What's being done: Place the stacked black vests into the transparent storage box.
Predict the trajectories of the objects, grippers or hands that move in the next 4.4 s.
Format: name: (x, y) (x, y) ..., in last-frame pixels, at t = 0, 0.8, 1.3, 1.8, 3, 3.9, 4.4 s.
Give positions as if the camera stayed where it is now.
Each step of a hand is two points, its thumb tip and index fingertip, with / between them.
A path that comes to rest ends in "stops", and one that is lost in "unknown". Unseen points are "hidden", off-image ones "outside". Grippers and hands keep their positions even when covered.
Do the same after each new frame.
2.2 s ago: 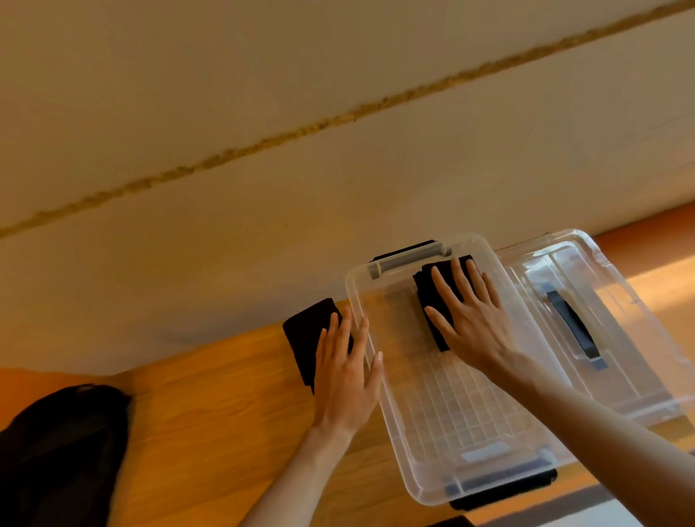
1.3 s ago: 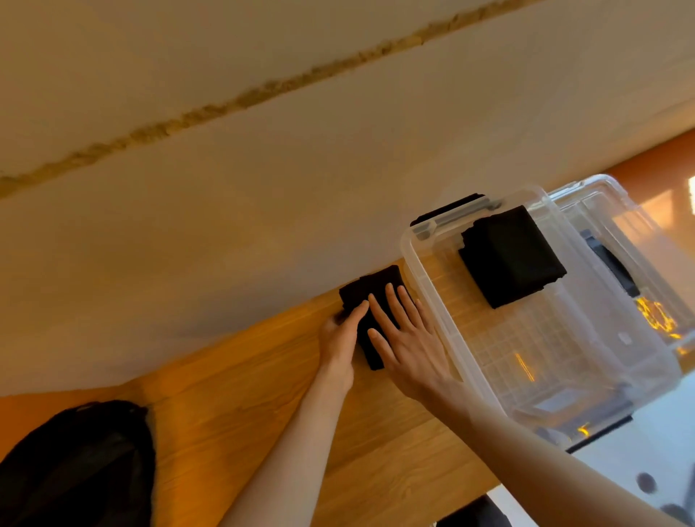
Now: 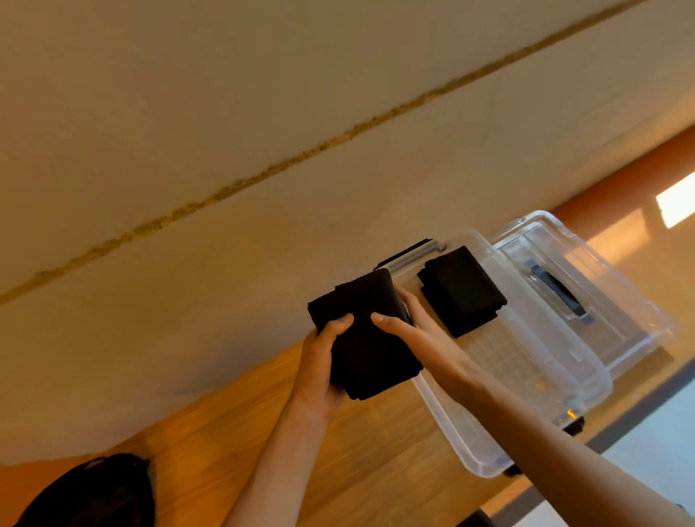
stack of folded black vests: (364, 334) (502, 366) (499, 352) (508, 347) (505, 344) (516, 359) (516, 359)
clear lid with black handle: (563, 292) (563, 292) (563, 292) (563, 292) (563, 292) (563, 292) (545, 304)
left hand: (361, 318)/(362, 306) (460, 329)/(473, 349) (466, 334)/(462, 342) (476, 334)/(474, 334) (524, 360)/(480, 330) (531, 332)/(497, 303) (635, 286)/(586, 262)
right hand: (373, 316)/(385, 286) (494, 329)/(507, 341) (510, 352)/(525, 332) (510, 359)/(500, 328) (507, 376)/(508, 327) (591, 307)/(586, 283) (606, 281)/(617, 257)

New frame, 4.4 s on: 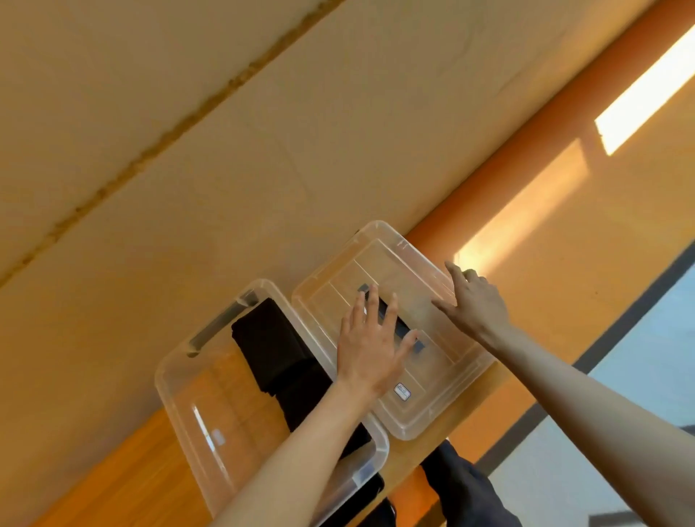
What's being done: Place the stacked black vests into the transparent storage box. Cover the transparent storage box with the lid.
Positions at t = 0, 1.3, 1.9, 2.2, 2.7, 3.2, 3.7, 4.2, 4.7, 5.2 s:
clear lid with black handle: (393, 324) (382, 284) (275, 408) (279, 401) (283, 403) (284, 397) (294, 395) (291, 398) (290, 396) (274, 402)
left hand: (415, 326)/(390, 292) (314, 323)/(281, 293) (210, 484)/(165, 469) (226, 473)/(176, 459) (228, 438)/(202, 410) (240, 423)/(211, 397) (255, 425)/(216, 393) (255, 425)/(217, 394) (255, 426)/(217, 394) (255, 434)/(229, 383)
right hand: (432, 299)/(449, 264) (464, 264)/(459, 277) (332, 381)/(333, 394) (328, 381)/(330, 373) (292, 392)/(289, 349) (268, 368)/(268, 327) (210, 331)/(217, 289) (204, 333)/(208, 309) (207, 332)/(211, 309) (289, 441)/(284, 382)

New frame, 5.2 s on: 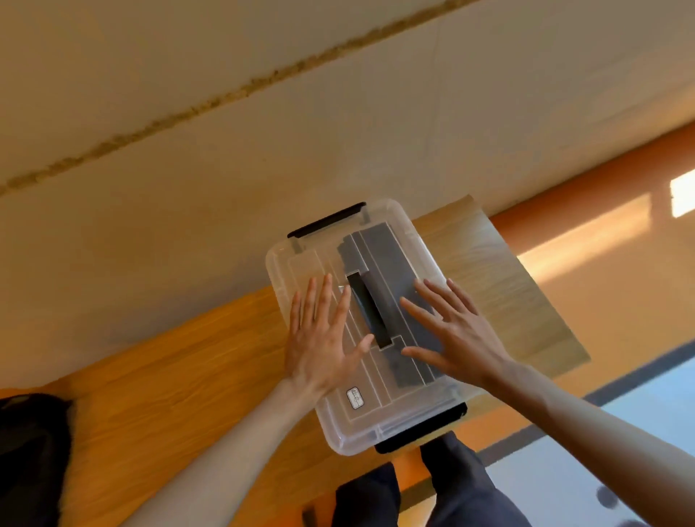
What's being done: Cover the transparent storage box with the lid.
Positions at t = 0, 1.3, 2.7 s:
stack of folded black vests: (410, 342) (410, 342) (381, 261)
clear lid with black handle: (371, 317) (375, 325) (357, 285)
transparent storage box: (375, 329) (375, 329) (361, 298)
left hand: (372, 331)/(346, 283) (384, 406)/(401, 329) (315, 334)/(263, 285)
right hand: (404, 346)/(403, 296) (424, 413)/(419, 379) (426, 226)/(435, 195)

